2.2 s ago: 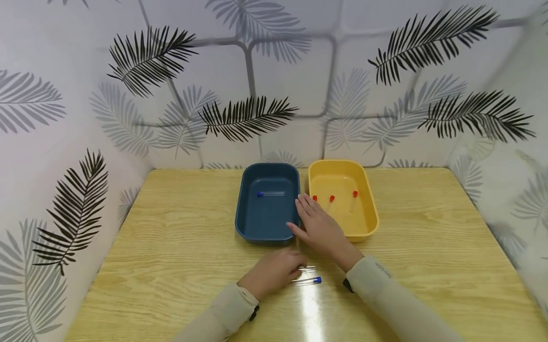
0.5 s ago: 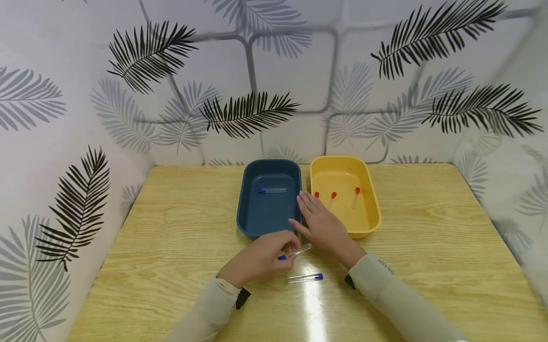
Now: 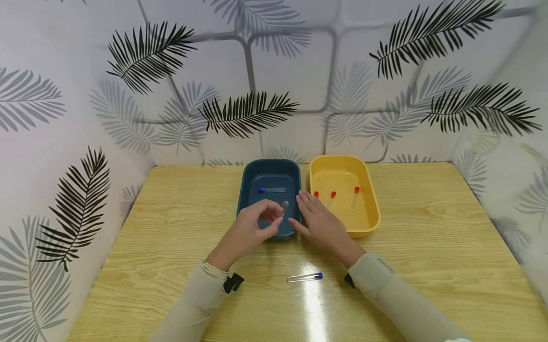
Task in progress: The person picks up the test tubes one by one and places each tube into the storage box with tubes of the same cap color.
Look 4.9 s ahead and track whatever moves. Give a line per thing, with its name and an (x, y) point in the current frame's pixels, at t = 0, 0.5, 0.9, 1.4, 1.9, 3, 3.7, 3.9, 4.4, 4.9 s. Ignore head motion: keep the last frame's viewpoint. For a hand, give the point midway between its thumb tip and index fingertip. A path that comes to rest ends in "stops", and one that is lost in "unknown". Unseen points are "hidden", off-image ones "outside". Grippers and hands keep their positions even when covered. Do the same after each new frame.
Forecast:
clear test tube with blue cap: (282, 211) (270, 194) (272, 192) (276, 201) (278, 214) (281, 219) stops
left hand: (283, 214) (274, 191) (275, 189) (280, 197) (282, 207) (285, 212) (285, 212) (285, 212) (281, 194) (286, 213)

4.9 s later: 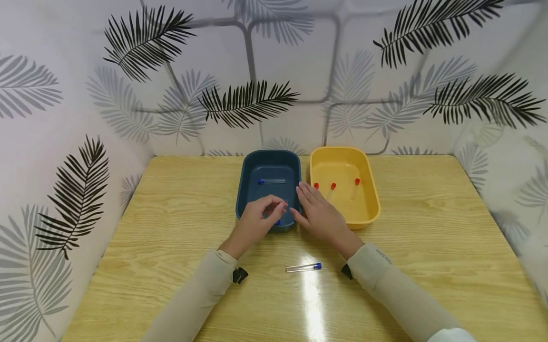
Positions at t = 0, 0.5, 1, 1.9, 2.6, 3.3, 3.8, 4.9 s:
clear test tube with blue cap: (303, 267) (303, 267) (303, 267) (314, 287) (309, 275) (275, 218) (262, 188) (269, 188)
left hand: (286, 204) (296, 245) (307, 263) (319, 279) (313, 267) (278, 209) (264, 179) (270, 181)

